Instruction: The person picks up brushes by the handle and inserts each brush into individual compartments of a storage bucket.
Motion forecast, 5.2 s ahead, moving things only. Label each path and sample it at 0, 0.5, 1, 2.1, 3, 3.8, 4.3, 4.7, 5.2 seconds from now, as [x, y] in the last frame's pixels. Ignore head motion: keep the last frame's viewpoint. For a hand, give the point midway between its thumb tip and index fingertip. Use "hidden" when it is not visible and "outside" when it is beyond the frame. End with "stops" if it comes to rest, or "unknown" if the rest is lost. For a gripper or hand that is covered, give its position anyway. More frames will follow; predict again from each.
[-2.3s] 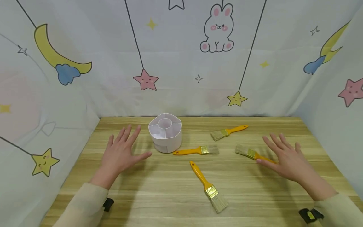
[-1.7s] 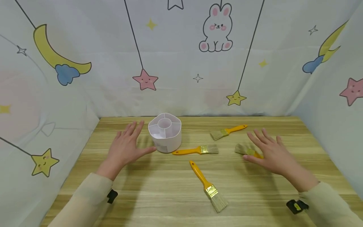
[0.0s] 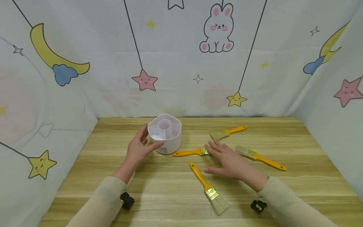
paintbrush with orange handle: [196, 152] [196, 152] [196, 151] [197, 151] [196, 148] [196, 145] [196, 144] [199, 143] [199, 141]
right hand: [202, 156] [197, 159] [196, 158] [198, 149] [193, 145] [191, 142] [191, 141] [193, 140] [193, 138]

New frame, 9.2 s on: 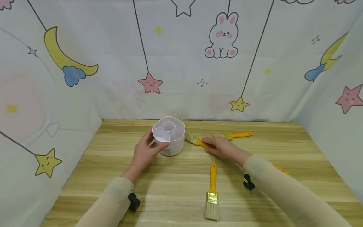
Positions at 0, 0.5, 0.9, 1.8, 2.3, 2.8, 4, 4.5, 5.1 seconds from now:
paintbrush with orange handle: [202, 144] [202, 144] [202, 143] [203, 125] [188, 116] [170, 110] [162, 114] [164, 120] [163, 125]
right hand: [200, 144] [200, 144] [200, 142] [202, 126] [187, 118] [168, 111] [161, 115] [162, 121] [160, 125]

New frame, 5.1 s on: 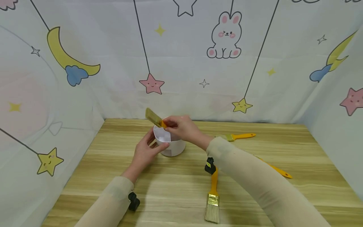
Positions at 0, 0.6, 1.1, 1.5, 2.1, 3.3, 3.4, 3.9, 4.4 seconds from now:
paintbrush with orange handle: [214, 192] [214, 192] [214, 192] [214, 192] [214, 192] [213, 190] [213, 190] [212, 184] [210, 172]
right hand: [161, 126] [161, 127] [162, 126] [173, 125] [191, 137] [204, 186] [204, 187] [203, 178] [202, 167]

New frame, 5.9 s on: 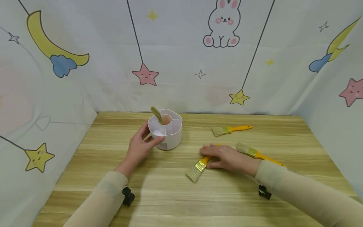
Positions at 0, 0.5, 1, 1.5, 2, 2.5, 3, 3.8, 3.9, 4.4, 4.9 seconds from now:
paintbrush with orange handle: [205, 160] [204, 161] [202, 157] [202, 146] [192, 130] [174, 122] [163, 118] [163, 121] [165, 122] [168, 126] [168, 129]
right hand: [200, 158] [200, 159] [200, 156] [200, 145] [189, 131] [172, 122] [161, 117] [162, 120] [163, 121] [166, 126] [166, 130]

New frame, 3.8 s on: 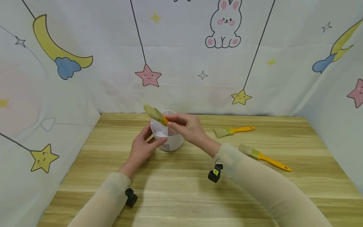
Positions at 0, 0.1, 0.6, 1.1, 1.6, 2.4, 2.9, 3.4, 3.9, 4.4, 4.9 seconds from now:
paintbrush with orange handle: [166, 122] [167, 122] [170, 127] [170, 130] [169, 131] stops
right hand: [164, 121] [165, 122] [168, 127] [168, 130] [168, 132] [168, 133] [169, 132] [182, 129] [200, 126] [208, 125] [211, 126]

